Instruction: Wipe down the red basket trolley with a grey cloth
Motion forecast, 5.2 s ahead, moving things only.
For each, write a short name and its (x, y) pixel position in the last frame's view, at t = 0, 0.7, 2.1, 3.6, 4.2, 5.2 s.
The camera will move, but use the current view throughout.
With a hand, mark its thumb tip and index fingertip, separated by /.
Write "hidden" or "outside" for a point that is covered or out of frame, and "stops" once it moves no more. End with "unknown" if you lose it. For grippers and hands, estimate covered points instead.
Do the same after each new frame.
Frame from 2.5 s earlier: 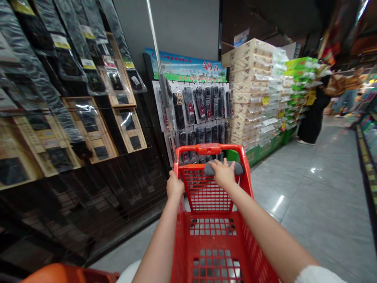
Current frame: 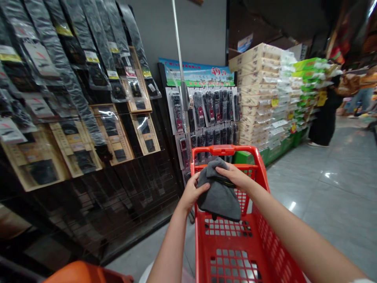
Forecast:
red basket trolley: (234, 220) (234, 220) (234, 220) (239, 197) (239, 202) (240, 210)
grey cloth with yellow lining: (218, 191) (208, 188) (198, 201) (197, 209) (199, 219) (201, 205)
left hand: (209, 183)/(208, 173) (206, 180)/(203, 170) (178, 176)/(188, 176) (192, 174)/(190, 174) (189, 175)/(189, 173) (187, 175)/(191, 173)
right hand: (216, 168)/(211, 168) (206, 175)/(209, 166) (202, 205)/(195, 189) (196, 216)/(193, 211) (196, 215)/(193, 214) (197, 204)/(197, 200)

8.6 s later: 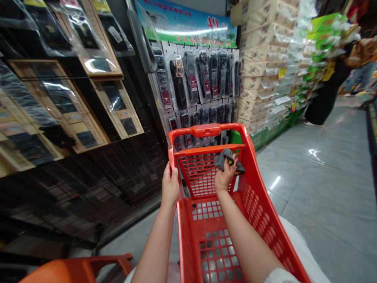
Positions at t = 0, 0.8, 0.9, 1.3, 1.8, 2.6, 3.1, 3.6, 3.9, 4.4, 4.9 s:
red basket trolley: (218, 203) (224, 204) (225, 205) (221, 203) (222, 202) (220, 203) (221, 203) (221, 207) (218, 208) (221, 204) (220, 209)
grey cloth with yellow lining: (229, 162) (207, 189) (202, 176) (224, 159) (230, 192) (233, 183) (205, 174) (203, 194) (231, 198) (201, 200) (206, 207)
right hand: (223, 172)/(223, 158) (203, 194)/(197, 194) (198, 184)/(192, 185) (220, 167)/(214, 165) (229, 195)/(229, 187) (231, 181)/(236, 176) (199, 182)/(196, 184) (201, 204)/(196, 200) (229, 202)/(225, 199) (193, 203)/(190, 202) (198, 220)/(195, 218)

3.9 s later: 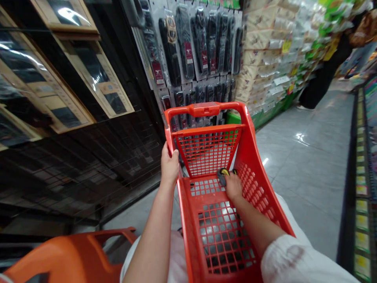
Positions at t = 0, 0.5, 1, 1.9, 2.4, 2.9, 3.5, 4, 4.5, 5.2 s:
red basket trolley: (214, 184) (217, 180) (217, 184) (216, 183) (216, 186) (216, 186) (213, 180) (216, 186) (217, 185) (222, 180)
grey cloth with yellow lining: (225, 176) (197, 179) (202, 184) (202, 189) (216, 197) (221, 188) (205, 179) (229, 178) (219, 206) (201, 195)
left hand: (177, 149)/(172, 137) (178, 150)/(173, 138) (178, 151)/(173, 138) (178, 149)/(172, 138) (179, 150)/(173, 138) (178, 150)/(172, 138) (176, 150)/(172, 138) (179, 150)/(177, 138) (180, 149)/(177, 137) (185, 144)/(185, 136)
right hand: (223, 179)/(220, 177) (189, 182)/(187, 181) (195, 196)/(192, 194) (194, 196)/(190, 196) (211, 209)/(205, 203) (215, 199)/(209, 194) (202, 186)/(197, 184) (223, 181)/(223, 178) (215, 217)/(207, 208) (196, 198)/(194, 198)

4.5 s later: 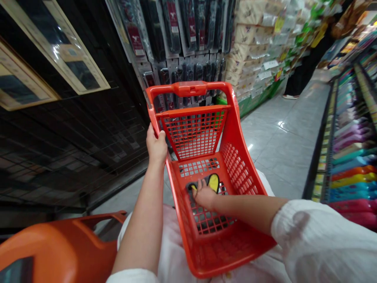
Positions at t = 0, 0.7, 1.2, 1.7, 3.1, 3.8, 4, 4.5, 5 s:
red basket trolley: (203, 167) (208, 161) (209, 164) (207, 167) (209, 161) stops
grey cloth with yellow lining: (205, 186) (187, 178) (181, 158) (174, 174) (194, 232) (184, 215) (184, 179) (180, 224) (189, 161)
left hand: (164, 132)/(161, 120) (169, 127)/(169, 118) (165, 124)/(167, 120) (163, 124)/(160, 122) (173, 134)/(175, 131) (170, 135)/(170, 141) (171, 135)/(172, 139) (170, 136)/(173, 138) (170, 137)/(175, 136)
right hand: (201, 196)/(194, 189) (183, 181)/(181, 181) (176, 166)/(172, 160) (181, 179)/(167, 174) (208, 232)/(192, 240) (186, 222)/(180, 221) (184, 189)/(176, 186) (194, 232)/(182, 237) (186, 164)/(185, 166)

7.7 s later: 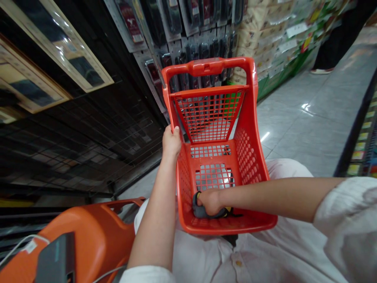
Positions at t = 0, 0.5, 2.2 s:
grey cloth with yellow lining: (207, 208) (224, 211) (237, 189)
right hand: (213, 215)/(204, 213) (233, 225)/(222, 217) (231, 208)/(225, 210)

